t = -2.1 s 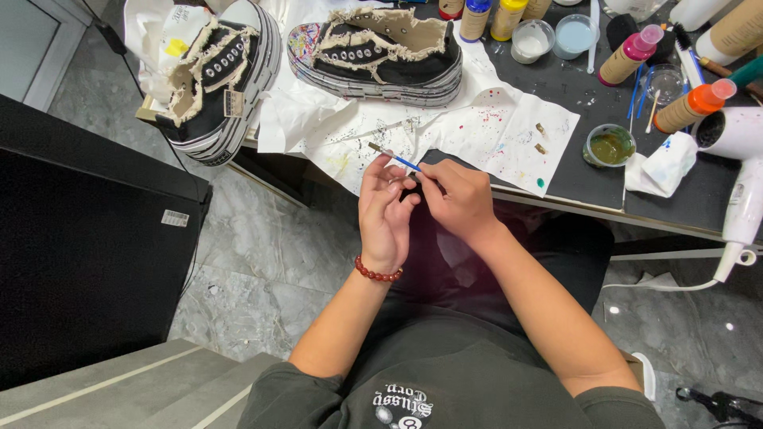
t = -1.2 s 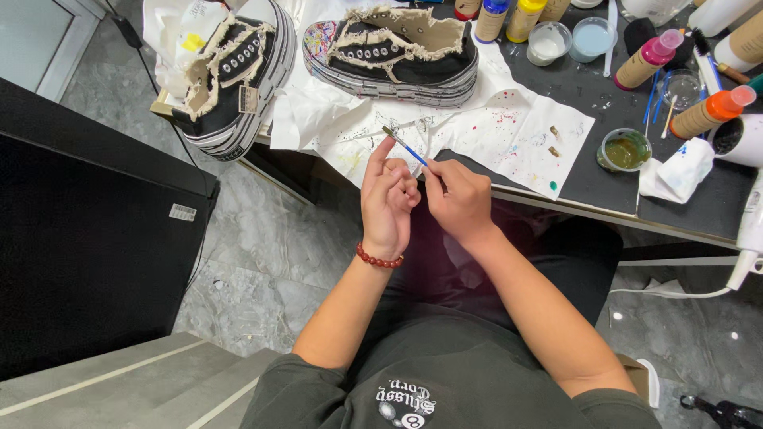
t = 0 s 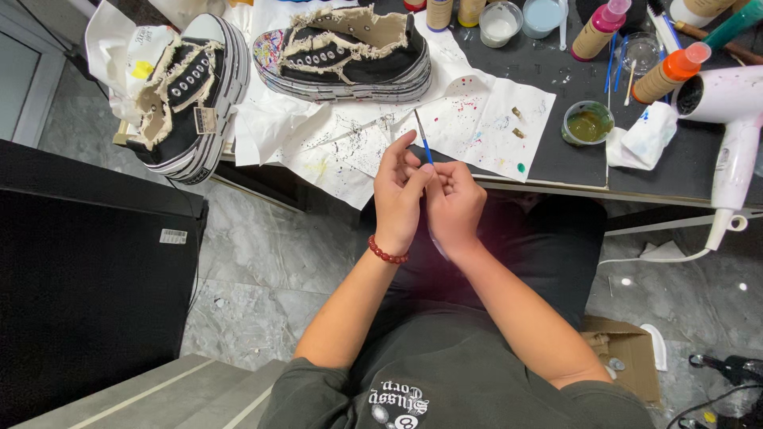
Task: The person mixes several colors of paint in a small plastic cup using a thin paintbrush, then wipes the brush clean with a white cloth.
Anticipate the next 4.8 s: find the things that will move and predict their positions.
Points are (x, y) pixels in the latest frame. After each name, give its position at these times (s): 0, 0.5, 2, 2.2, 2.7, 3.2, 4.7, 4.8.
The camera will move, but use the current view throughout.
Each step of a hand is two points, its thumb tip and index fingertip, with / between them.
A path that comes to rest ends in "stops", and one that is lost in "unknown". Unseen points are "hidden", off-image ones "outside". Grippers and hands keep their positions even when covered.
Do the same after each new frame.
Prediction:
thin blue paintbrush: (427, 150) (430, 143) (422, 141) (419, 143) (414, 143) (406, 146) (427, 139) (425, 135)
left hand: (428, 169)/(416, 136) (441, 160)/(429, 133) (422, 156)/(412, 127) (427, 156)/(417, 124) (422, 160)/(405, 128) (402, 155)/(399, 126) (445, 173)/(444, 162) (445, 177)/(443, 169)
right hand: (428, 162)/(430, 167) (428, 156)/(432, 164) (424, 159)/(424, 166) (423, 157)/(423, 165) (420, 158)/(416, 167) (411, 166)/(410, 172) (428, 155)/(425, 164) (428, 155)/(425, 160)

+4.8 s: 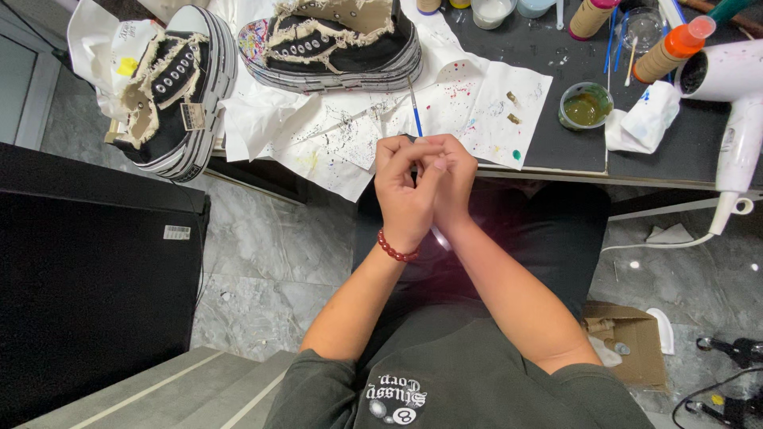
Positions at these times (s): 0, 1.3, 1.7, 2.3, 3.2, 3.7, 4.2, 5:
thin blue paintbrush: (417, 123) (584, 190) (566, 196) outside outside outside outside (432, 164)
left hand: (439, 166)/(437, 158) (405, 296)/(390, 275) unknown
right hand: (421, 144)/(419, 149) (585, 203)/(573, 202) (569, 210)/(560, 207) outside outside outside outside (436, 176)/(430, 173)

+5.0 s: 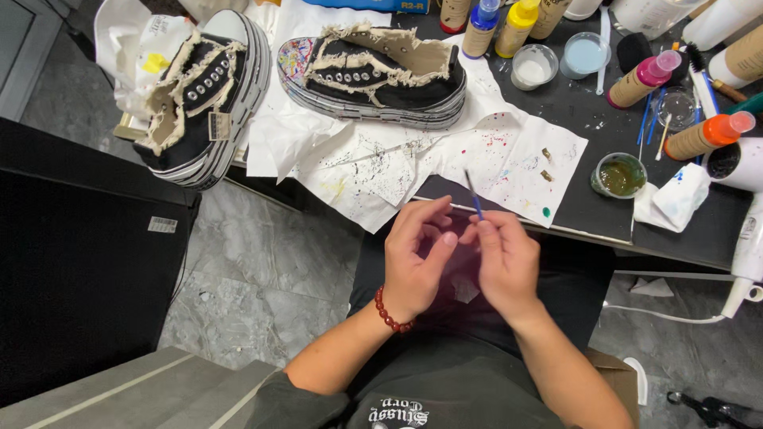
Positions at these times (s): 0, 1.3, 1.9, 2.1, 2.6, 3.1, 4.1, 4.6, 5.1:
thin blue paintbrush: (478, 207) (389, 185) (395, 188) (414, 189) (455, 168) (454, 183) (445, 174) (436, 162) (363, 161)
left hand: (451, 235)/(446, 203) (402, 205)/(378, 171) (400, 203)/(386, 171) (420, 207)/(405, 172) (474, 247)/(462, 225) (462, 203)/(453, 166) (457, 192)/(442, 153) (442, 203)/(429, 181) (371, 177)/(350, 152)
right hand: (482, 221)/(474, 216) (394, 193)/(392, 185) (400, 200)/(399, 197) (417, 198)/(417, 195) (456, 184)/(459, 186) (459, 195)/(459, 192) (452, 188)/(445, 191) (442, 173)/(441, 179) (371, 168)/(372, 170)

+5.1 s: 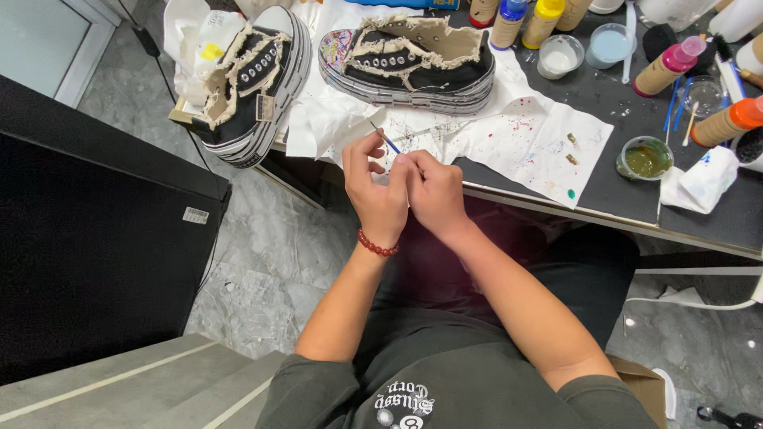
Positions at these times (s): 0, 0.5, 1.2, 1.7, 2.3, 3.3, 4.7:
thin blue paintbrush: (393, 148) (380, 141) (388, 160) (384, 135) (531, 207) (591, 188) (589, 183)
white tissue cloth: (324, 123) (324, 123) (324, 123) (324, 123) (324, 123) (324, 123) (349, 153)
left hand: (401, 162)/(383, 137) (384, 148)/(372, 122) (382, 169)/(363, 144) (401, 166)/(385, 155) (399, 196)/(398, 208) (410, 209)/(403, 206) (304, 171)/(305, 167)
right hand: (401, 154)/(401, 158) (393, 157)/(392, 160) (396, 170)/(395, 174) (387, 146)/(388, 154) (538, 219)/(537, 216) (620, 232)/(628, 225) (440, 204)/(441, 166)

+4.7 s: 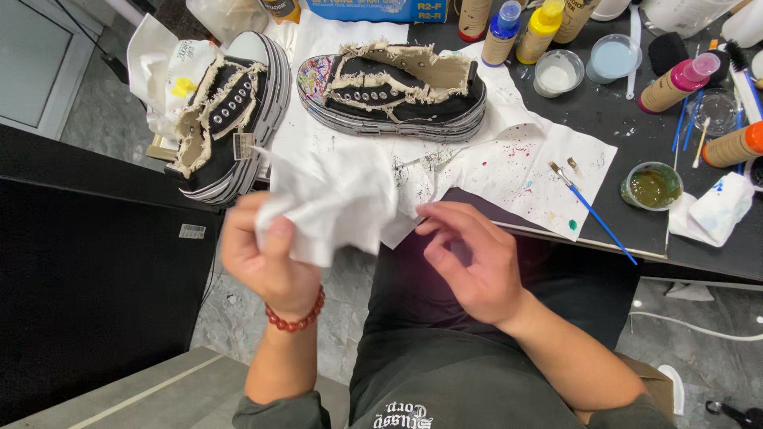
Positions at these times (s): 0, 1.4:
white tissue cloth: (330, 200) (460, 319)
left hand: (281, 228)/(284, 219) (413, 300)/(431, 305)
right hand: (428, 249)/(427, 210) (523, 299)/(494, 293)

